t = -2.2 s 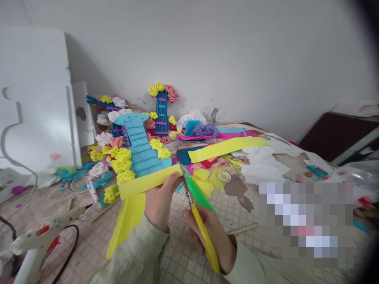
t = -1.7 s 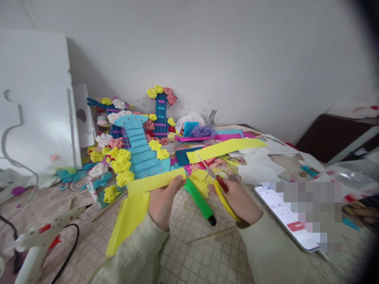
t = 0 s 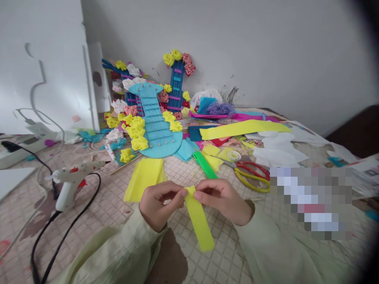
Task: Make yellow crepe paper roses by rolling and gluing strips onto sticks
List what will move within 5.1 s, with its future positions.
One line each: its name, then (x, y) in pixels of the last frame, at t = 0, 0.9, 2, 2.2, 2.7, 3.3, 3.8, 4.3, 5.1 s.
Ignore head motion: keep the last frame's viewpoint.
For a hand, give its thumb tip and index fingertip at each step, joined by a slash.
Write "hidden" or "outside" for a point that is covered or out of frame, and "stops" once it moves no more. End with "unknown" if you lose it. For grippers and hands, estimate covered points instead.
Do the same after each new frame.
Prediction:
short yellow crepe paper strip: (199, 219) (193, 212) (192, 225) (190, 233) (188, 234) (188, 232) (187, 231) stops
left hand: (189, 192)/(190, 198) (191, 198)/(191, 188) (193, 196)/(190, 201) (193, 198)/(188, 187) (196, 205)/(191, 188) (198, 204)/(198, 209) (197, 203)/(195, 209) (197, 203)/(194, 210) (196, 202)/(194, 205)

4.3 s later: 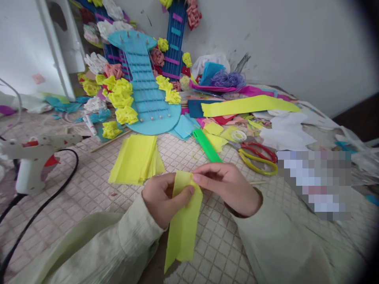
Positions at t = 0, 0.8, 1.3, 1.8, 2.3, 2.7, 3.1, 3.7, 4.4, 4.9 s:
short yellow crepe paper strip: (184, 219) (182, 217) (180, 216) (188, 217) (193, 215) (191, 219) (191, 216) (192, 219) (192, 219) (194, 216)
left hand: (197, 187)/(193, 194) (196, 186)/(193, 189) (191, 183)/(187, 188) (195, 184)/(191, 184) (188, 181)/(190, 178) (189, 186)/(194, 182) (193, 185)/(192, 181) (196, 188)/(192, 181) (196, 187)/(192, 180) (193, 185)/(187, 179)
right hand: (192, 181)/(191, 177) (193, 185)/(192, 183) (192, 187)/(193, 185) (194, 187)/(195, 184) (194, 184)/(196, 181) (194, 184)/(197, 184) (194, 183)/(195, 184) (192, 185)/(194, 185) (192, 185)/(193, 187) (194, 181)/(196, 183)

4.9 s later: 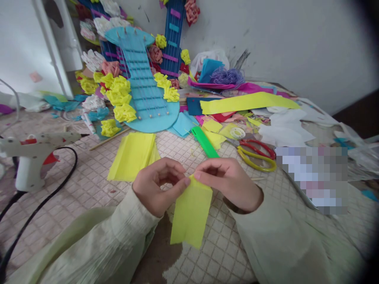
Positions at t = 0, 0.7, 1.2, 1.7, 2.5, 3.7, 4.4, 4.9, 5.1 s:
short yellow crepe paper strip: (191, 211) (193, 186) (191, 168) (191, 200) (186, 200) (186, 211) stops
left hand: (190, 181)/(185, 175) (193, 185)/(188, 188) (182, 171)/(178, 178) (197, 183)/(197, 185) (193, 173)/(195, 177) (198, 185)/(196, 187) (193, 186)/(190, 190) (193, 186)/(190, 188) (195, 185)/(192, 188)
right hand: (191, 177)/(194, 179) (208, 152)/(207, 155) (203, 158)/(203, 160) (192, 174)/(193, 176) (196, 174)/(190, 173) (190, 177)/(190, 175) (189, 177)/(188, 178) (189, 181)/(188, 180) (190, 183)/(188, 184)

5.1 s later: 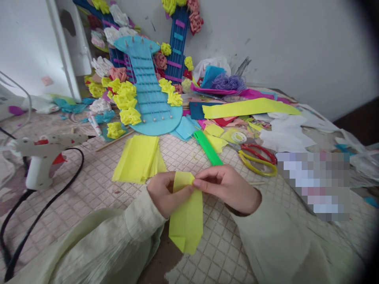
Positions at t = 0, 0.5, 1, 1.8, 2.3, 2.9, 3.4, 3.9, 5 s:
short yellow crepe paper strip: (187, 213) (187, 212) (191, 216) (193, 213) (194, 219) (195, 216) (199, 207) (197, 196) (179, 180)
thin wooden stick: hidden hidden (258, 185) (258, 185) (258, 185) (258, 185) (258, 185) hidden (248, 155)
left hand: (197, 187)/(194, 190) (196, 186)/(194, 188) (191, 177)/(186, 177) (194, 181)/(189, 173) (196, 184)/(193, 177) (196, 182)/(193, 176) (193, 180)/(189, 173) (202, 188)/(201, 192) (181, 178)/(182, 177)
right hand: (193, 186)/(191, 186) (193, 184)/(190, 179) (192, 180)/(193, 181) (193, 180)/(191, 181) (193, 182)/(193, 182) (193, 181)/(194, 183) (198, 177)/(199, 176) (204, 161)/(203, 164) (201, 176)/(197, 167)

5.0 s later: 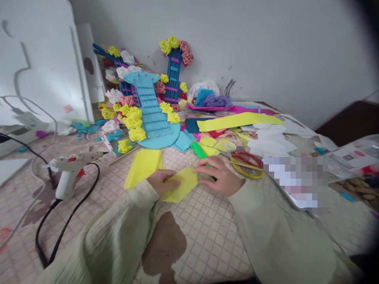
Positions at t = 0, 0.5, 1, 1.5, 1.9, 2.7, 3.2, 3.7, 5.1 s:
left hand: (182, 183)/(183, 183) (175, 173)/(177, 170) (168, 194)/(172, 194) (178, 198)/(174, 193) (178, 196)/(176, 193) (175, 192)/(175, 194) (176, 190)/(173, 196) (176, 188)/(172, 194) (173, 189)/(170, 193)
right hand: (198, 180)/(194, 173) (202, 180)/(201, 183) (205, 187)/(204, 190) (205, 186)/(204, 189) (205, 184)/(205, 188) (204, 186)/(204, 189) (206, 185)/(206, 189) stops

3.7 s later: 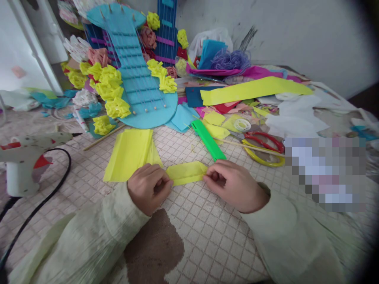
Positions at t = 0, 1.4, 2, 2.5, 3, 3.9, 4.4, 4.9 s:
short yellow crepe paper strip: (186, 173) (186, 173) (185, 172) (185, 173) (186, 173) (182, 176) (185, 172) (186, 185)
left hand: (171, 180)/(166, 187) (166, 181)/(163, 186) (167, 186)/(179, 188) (167, 187)/(180, 187) (166, 187)/(181, 186) (163, 187)/(172, 171) (164, 169)/(159, 147) (179, 175)/(177, 176)
right hand: (207, 176)/(210, 181) (208, 176)/(211, 181) (208, 177)/(208, 179) (199, 184)/(181, 185) (205, 178)/(196, 181) (190, 175)/(179, 150) (182, 158)/(180, 160) (199, 162)/(190, 163)

